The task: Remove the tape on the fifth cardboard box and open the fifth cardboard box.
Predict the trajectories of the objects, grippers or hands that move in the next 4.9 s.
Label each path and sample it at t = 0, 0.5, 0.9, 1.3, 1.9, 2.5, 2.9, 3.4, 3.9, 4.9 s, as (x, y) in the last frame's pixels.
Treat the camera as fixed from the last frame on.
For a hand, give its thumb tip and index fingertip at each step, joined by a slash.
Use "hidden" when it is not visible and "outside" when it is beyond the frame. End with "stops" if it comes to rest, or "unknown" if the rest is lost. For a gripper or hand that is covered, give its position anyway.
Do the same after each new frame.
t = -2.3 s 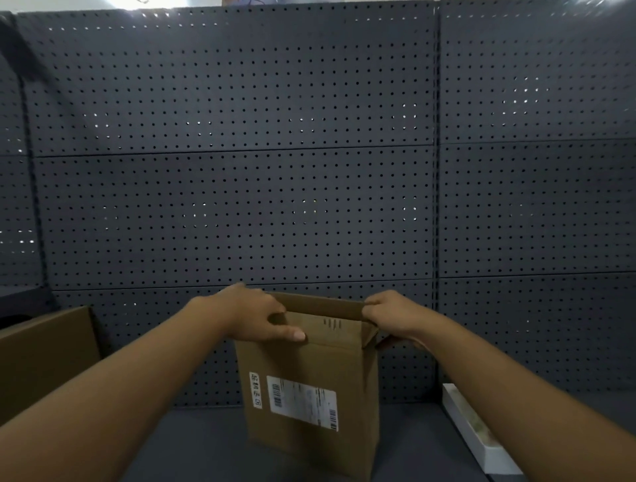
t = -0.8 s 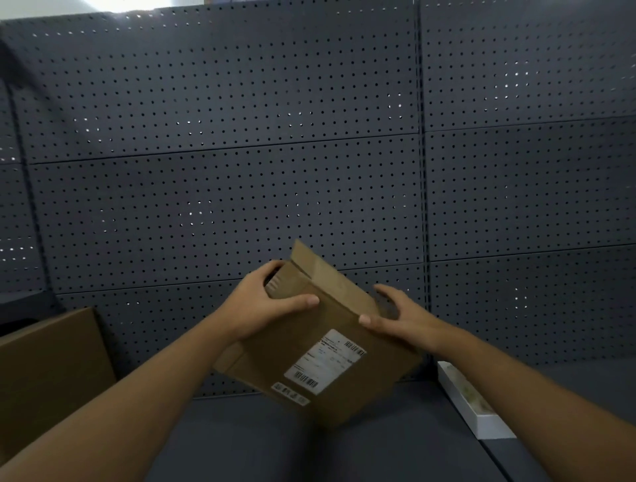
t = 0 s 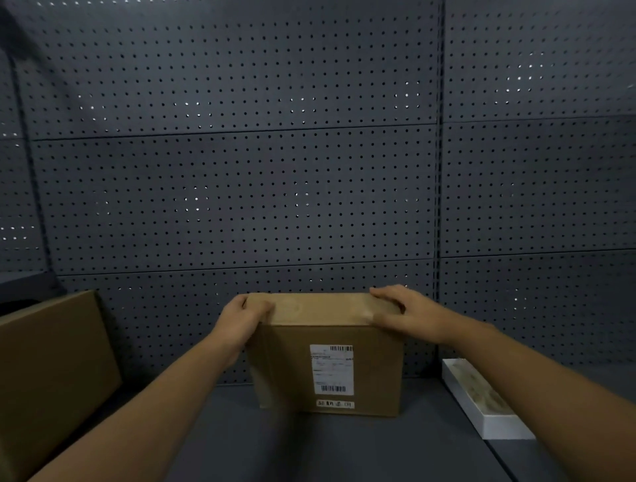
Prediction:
brown cardboard box with shipping label: (326, 354) (329, 361) (324, 364) (321, 365) stops
left hand: (272, 297)/(264, 296) (278, 297)/(275, 277) (338, 292)/(335, 294) stops
right hand: (366, 315)/(369, 288) (381, 294)/(379, 296) (389, 296)/(384, 301) (378, 294)/(379, 300) (368, 307)/(377, 315) (372, 308)/(373, 307) (372, 307)/(373, 308) (379, 294)/(374, 300) (380, 295)/(383, 298) (390, 302)/(394, 304)

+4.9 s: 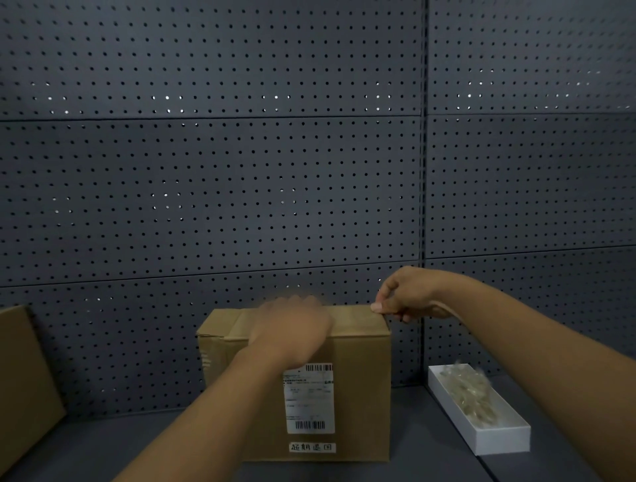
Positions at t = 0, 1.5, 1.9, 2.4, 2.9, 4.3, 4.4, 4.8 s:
right hand: (377, 310)/(380, 312) (378, 305)/(372, 304) (366, 304)/(379, 302) (387, 303)/(384, 304) (393, 307)/(382, 305) (376, 309)/(382, 310) (379, 309)/(384, 315) (360, 309)/(370, 311)

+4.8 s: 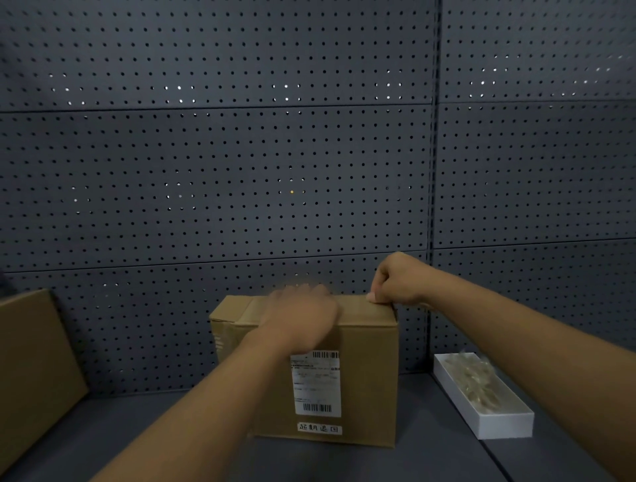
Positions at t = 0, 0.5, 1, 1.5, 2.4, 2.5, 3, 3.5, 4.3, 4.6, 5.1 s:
brown cardboard box with shipping label: (307, 371) (307, 370) (306, 370) (307, 371) (307, 372) (307, 370) (309, 369) (314, 350) (322, 387) (325, 394) (318, 368)
strip of clear packing tape: hidden hidden hidden hidden hidden hidden (396, 309) (381, 282) (274, 259) (264, 275) (290, 266)
left hand: (327, 294)/(323, 294) (328, 293)/(323, 294) (327, 293)/(325, 294) (326, 294)/(322, 292) (327, 294)/(324, 295) (329, 294)/(324, 294) (339, 291)/(328, 296) (342, 314)/(316, 267) (253, 251)/(288, 276) (244, 269)/(273, 282) (229, 280)/(244, 268)
right hand: (367, 297)/(377, 299) (365, 299)/(389, 294) (374, 294)/(392, 300) (366, 300)/(369, 290) (380, 276)/(395, 298) (356, 269)/(398, 303) (402, 309)/(406, 303) (380, 273)/(377, 271) (266, 248)/(265, 245) (258, 264)/(259, 252) (288, 232)/(289, 263)

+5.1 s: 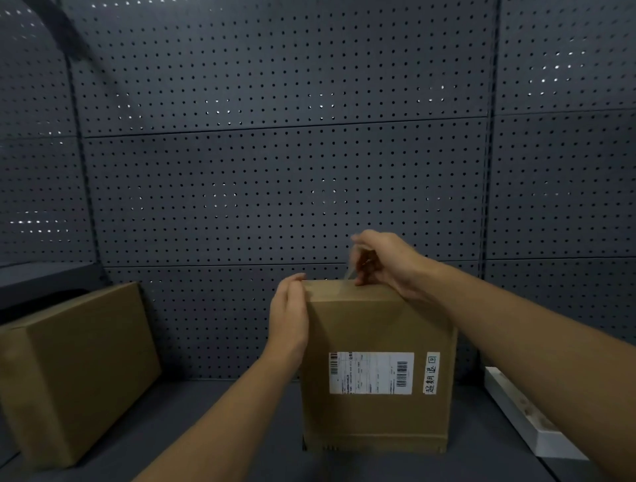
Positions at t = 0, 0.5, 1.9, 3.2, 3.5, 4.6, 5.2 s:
brown cardboard box with shipping label: (376, 366) (377, 365) (359, 353) (363, 350) (361, 345) (377, 348) (386, 352)
strip of clear packing tape: (352, 270) (383, 275) (441, 291) (445, 305) (437, 313) (514, 368) (520, 389)
left hand: (296, 281)/(308, 271) (335, 267)/(331, 274) (410, 335)/(393, 270) (402, 324)/(381, 262) (390, 313)/(368, 254) (431, 321)/(400, 262) (448, 330)/(415, 270)
right hand: (351, 239)/(351, 267) (381, 262)/(397, 248) (450, 286)/(446, 291) (451, 271)/(421, 287) (435, 292)/(429, 300) (530, 370)/(529, 361) (532, 395)/(532, 394)

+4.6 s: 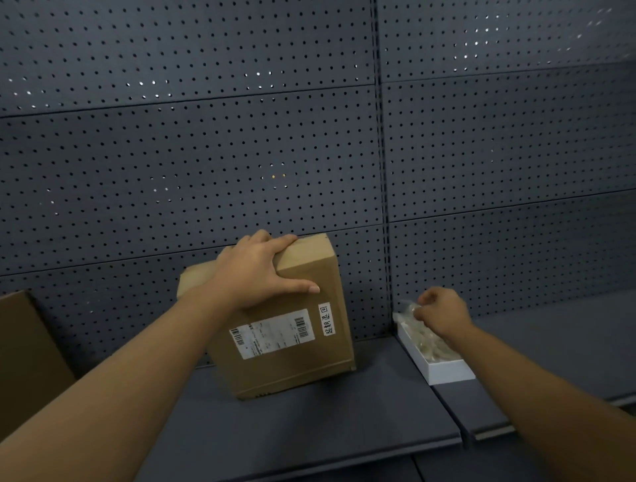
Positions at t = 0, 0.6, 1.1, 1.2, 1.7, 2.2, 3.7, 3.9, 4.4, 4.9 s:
brown cardboard box with shipping label: (273, 318) (284, 320) (283, 321) (283, 320) (280, 323) (272, 321) (271, 315) (271, 314) (280, 320) (312, 323)
strip of clear packing tape: (408, 315) (418, 332) (422, 321) stops
left hand: (317, 285)/(296, 234) (334, 291)/(313, 240) (334, 289)/(314, 239) (335, 288)/(314, 238) (301, 284)/(300, 248) (269, 303)/(263, 286) (223, 296)/(239, 269) (217, 303)/(234, 278) (218, 297)/(219, 291) (274, 315)/(273, 283)
right hand: (422, 314)/(422, 307) (427, 336)/(429, 335) (425, 323)/(436, 316) (411, 300)/(415, 303) (306, 274)/(313, 251) (280, 290)/(305, 284) (341, 278)/(333, 262) (347, 283)/(329, 261) (346, 268)/(353, 267) (309, 242)/(306, 296)

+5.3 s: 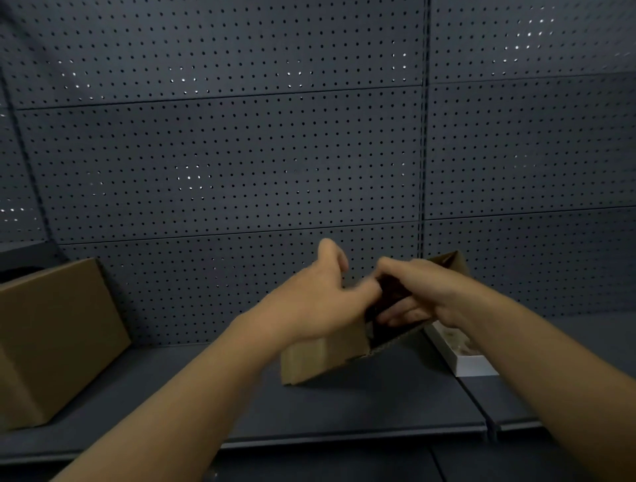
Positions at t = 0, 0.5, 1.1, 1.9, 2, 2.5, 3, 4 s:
brown cardboard box with shipping label: (358, 323) (362, 331) (358, 361) (341, 377) (340, 378) (342, 381) (342, 385) (343, 392)
left hand: (373, 279)/(345, 271) (341, 297)/(326, 294) (304, 326)/(273, 337) (282, 339)/(258, 355) (282, 344)/(260, 354) (288, 355)/(267, 345) (289, 360)/(269, 347) (285, 353)/(259, 336)
right hand: (369, 276)/(373, 286) (412, 306)/(397, 304) (422, 351)/(417, 346) (392, 343)/(405, 355) (393, 344)/(407, 355) (392, 355)/(406, 342) (393, 361)/(402, 363) (392, 349)/(405, 361)

